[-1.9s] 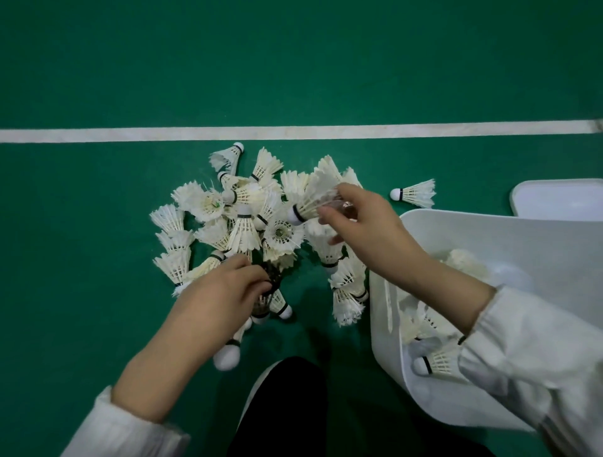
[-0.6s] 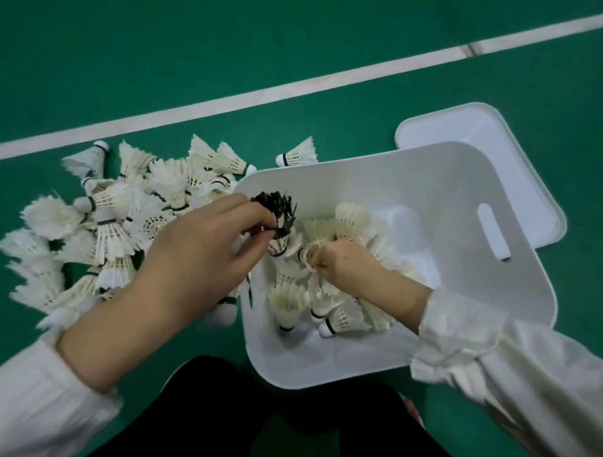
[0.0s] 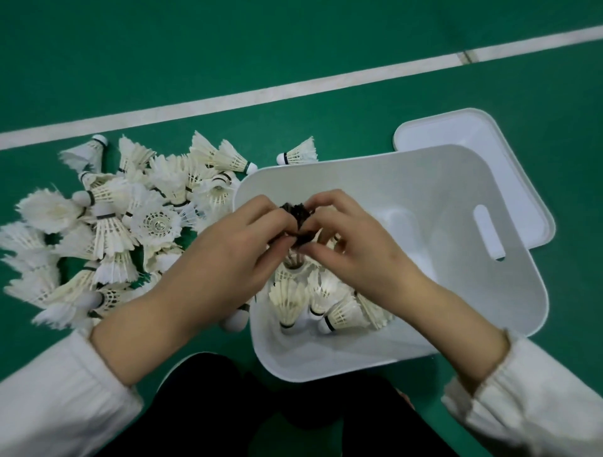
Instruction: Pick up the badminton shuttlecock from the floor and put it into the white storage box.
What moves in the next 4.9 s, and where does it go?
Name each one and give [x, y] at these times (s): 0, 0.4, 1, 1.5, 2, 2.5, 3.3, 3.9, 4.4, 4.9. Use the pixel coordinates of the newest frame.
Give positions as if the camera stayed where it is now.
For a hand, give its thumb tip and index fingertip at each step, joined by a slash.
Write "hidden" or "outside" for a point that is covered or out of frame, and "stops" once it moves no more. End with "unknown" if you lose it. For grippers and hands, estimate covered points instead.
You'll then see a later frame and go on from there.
black-feathered shuttlecock: [296, 226] [304, 306] [321, 318] stops
white shuttlecock: [236, 317] [215, 310] [294, 231] [361, 241] [357, 266] [358, 276] hidden hidden hidden hidden
white shuttlecock: hidden hidden hidden hidden hidden hidden [175, 266] [175, 266] [176, 264] [131, 246]
white shuttlecock: hidden hidden hidden hidden hidden hidden [204, 229] [211, 235] [205, 238] [178, 235]
white shuttlecock: hidden hidden hidden hidden hidden hidden [148, 222] [127, 221] [162, 326] [123, 308]
left hand: [298, 238]/[297, 230] [243, 237]/[254, 222] [282, 232]/[284, 223] [292, 240]/[293, 214] [259, 245]/[248, 245] [251, 251]/[252, 245] [142, 251]/[151, 236] [126, 224]/[125, 230] [174, 275]/[166, 277] [124, 237]/[131, 253]
right hand: [298, 247]/[294, 236] [310, 317]/[319, 311] [324, 262]/[315, 227] [366, 251]/[372, 256] [364, 263]/[375, 271] [355, 253]/[355, 251] [214, 283]/[212, 248] [213, 253]/[211, 253] [212, 253]/[206, 259] [172, 232]/[180, 244]

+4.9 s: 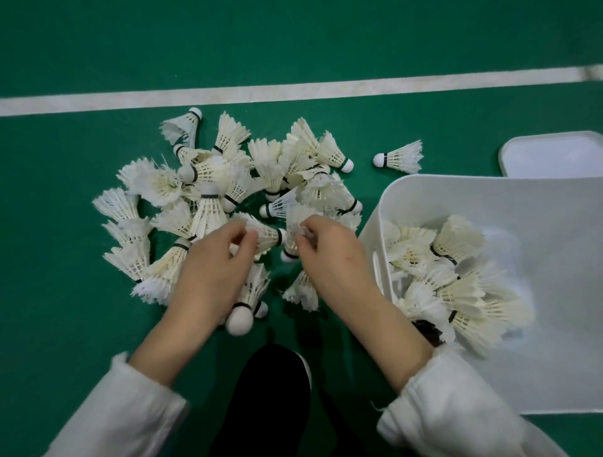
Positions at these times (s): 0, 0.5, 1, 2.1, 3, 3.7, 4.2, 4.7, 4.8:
white shuttlecock: [259, 236] [510, 154] [507, 265] [494, 275] [491, 248] [487, 252] [487, 252] hidden hidden
white shuttlecock: [298, 229] [587, 201] [546, 219] [500, 226] stops
white shuttlecock: [248, 300] [395, 282] [438, 353] [445, 344] [530, 261] [589, 241] [529, 259] stops
left hand: [256, 226]/[254, 242] [500, 181]/[477, 179] [516, 286]/[493, 287] [522, 277]/[499, 277] [519, 273]/[510, 273] [481, 226]/[479, 207] [387, 230]/[390, 232] [364, 215]/[362, 213] [318, 214]/[315, 213]
right hand: [300, 227]/[301, 240] [594, 220]/[583, 229] [551, 230]/[560, 255] [489, 279]/[482, 262] [517, 250]/[496, 233] [593, 251]/[583, 256] [531, 277]/[534, 290] [511, 240]/[483, 238] [430, 251]/[406, 245]

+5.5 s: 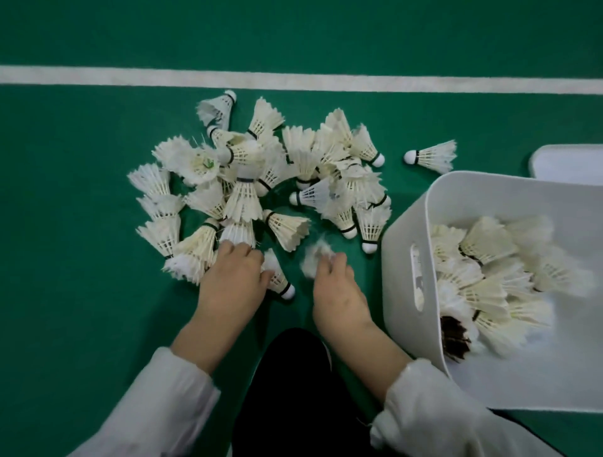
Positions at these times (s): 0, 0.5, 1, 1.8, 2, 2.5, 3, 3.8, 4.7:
white shuttlecock: [318, 257] [329, 254] [331, 241] [515, 126] outside [573, 299] hidden hidden hidden
cream shuttlecock: [287, 229] [287, 229] [302, 227] [384, 176] [517, 197] [488, 301] [487, 299] [565, 340] hidden
white shuttlecock: [276, 277] [282, 254] [295, 175] [367, 114] [534, 125] [497, 242] [493, 245] [501, 268] [511, 271]
left hand: [270, 262]/[261, 253] [270, 248]/[271, 252] [292, 233]/[290, 215] [388, 144]/[371, 157] [563, 160]/[526, 176] [546, 284]/[507, 282] [544, 281]/[505, 281] [517, 282]/[528, 274] [538, 300]/[523, 301]
right hand: [328, 285]/[327, 251] [340, 265]/[338, 260] [341, 252]/[336, 248] [549, 125]/[538, 138] outside outside/[585, 302] [574, 287]/[559, 284] [597, 324]/[579, 321] [533, 308]/[527, 277]

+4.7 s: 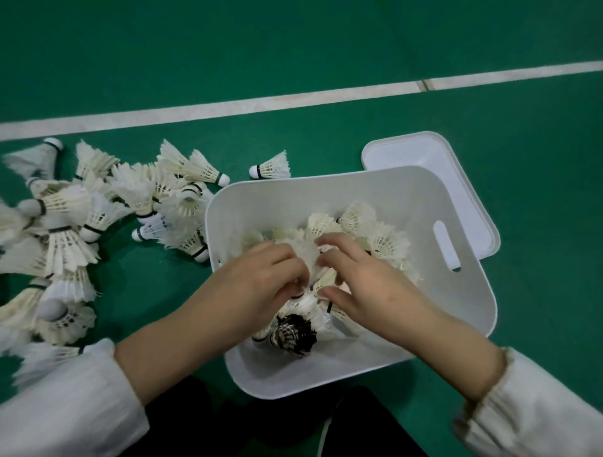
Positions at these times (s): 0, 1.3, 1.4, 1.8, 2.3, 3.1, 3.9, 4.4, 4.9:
white shuttlecock: [301, 261] [371, 309] [364, 322] [353, 320] [341, 317] stops
cream shuttlecock: hidden [63, 247] [63, 247] [63, 247] [63, 247] [57, 229] [72, 250] [100, 251] [122, 278]
cream shuttlecock with grey cork: [64, 318] [64, 318] [64, 318] [64, 318] [64, 318] [64, 318] [64, 318] [64, 318] [138, 345]
white shuttlecock: [72, 285] [72, 285] [72, 285] [72, 285] [72, 285] [94, 275] [68, 302] [50, 309] [96, 312]
left hand: [304, 283]/[301, 287] [195, 267]/[212, 249] [186, 263]/[196, 249] [74, 294]/[78, 291] [16, 322]/[19, 315] [77, 294]/[84, 262] [25, 319]/[53, 296] [30, 318]/[24, 317] [92, 390]/[104, 346]
right hand: [317, 290]/[312, 263] [359, 317]/[369, 322] [346, 305]/[359, 305] [144, 281]/[151, 275] [90, 315]/[92, 304] [99, 262]/[66, 229] [98, 273]/[37, 241] [107, 266]/[111, 271] [130, 288]/[125, 287]

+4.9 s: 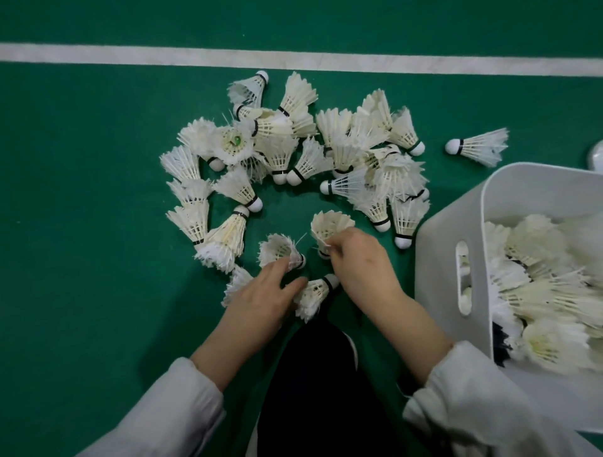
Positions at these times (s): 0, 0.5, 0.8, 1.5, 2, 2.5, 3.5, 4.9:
cream shuttlecock: [330, 231] [451, 176] outside outside outside stops
cream shuttlecock with grey cork: [316, 295] [358, 233] outside [596, 315] [602, 305] [568, 257] [594, 264] [594, 264]
white shuttlecock: [281, 252] [321, 189] outside [590, 257] [593, 248] [584, 230] [537, 258] hidden
left hand: [277, 321]/[292, 286] [342, 212]/[321, 220] outside/[565, 196] outside/[549, 288] outside/[552, 282] [573, 260]/[546, 257] [544, 218]/[527, 207] [207, 265]/[204, 266]
right hand: [335, 243]/[323, 239] [463, 192]/[440, 194] outside outside/[590, 371] outside/[589, 280] [601, 251]/[581, 260] [539, 271]/[529, 279] [259, 299]/[255, 270]

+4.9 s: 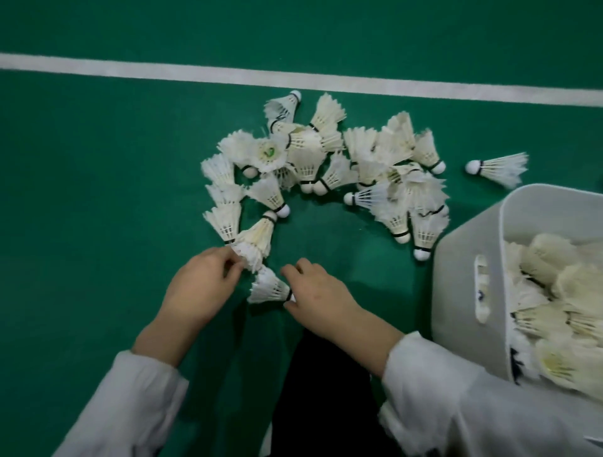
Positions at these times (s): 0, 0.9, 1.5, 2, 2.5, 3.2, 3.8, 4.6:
white shuttlecock: [270, 287] [340, 222] [362, 210] [359, 225] [353, 234] [352, 221] outside [567, 307]
cream shuttlecock: [259, 233] [286, 224] [315, 229] [287, 218] [282, 235] [275, 250] [479, 286] [482, 351]
frayed white shuttlecock: [248, 254] [276, 245] [325, 249] [278, 292] stops
white shuttlecock: [269, 194] [269, 194] [269, 194] [269, 194] [269, 194] [287, 194] [597, 178] [575, 282]
left hand: [241, 262]/[238, 263] [287, 212]/[268, 205] [329, 245]/[314, 212] [292, 234]/[279, 190] [270, 224]/[270, 187] [279, 192]/[269, 192] [599, 200]/[602, 194] [585, 296]/[570, 292]
right hand: [287, 297]/[283, 270] [340, 236]/[346, 229] [358, 226]/[361, 224] [353, 234]/[359, 231] [349, 240]/[356, 238] [345, 225]/[353, 229] outside [571, 306]/[561, 281]

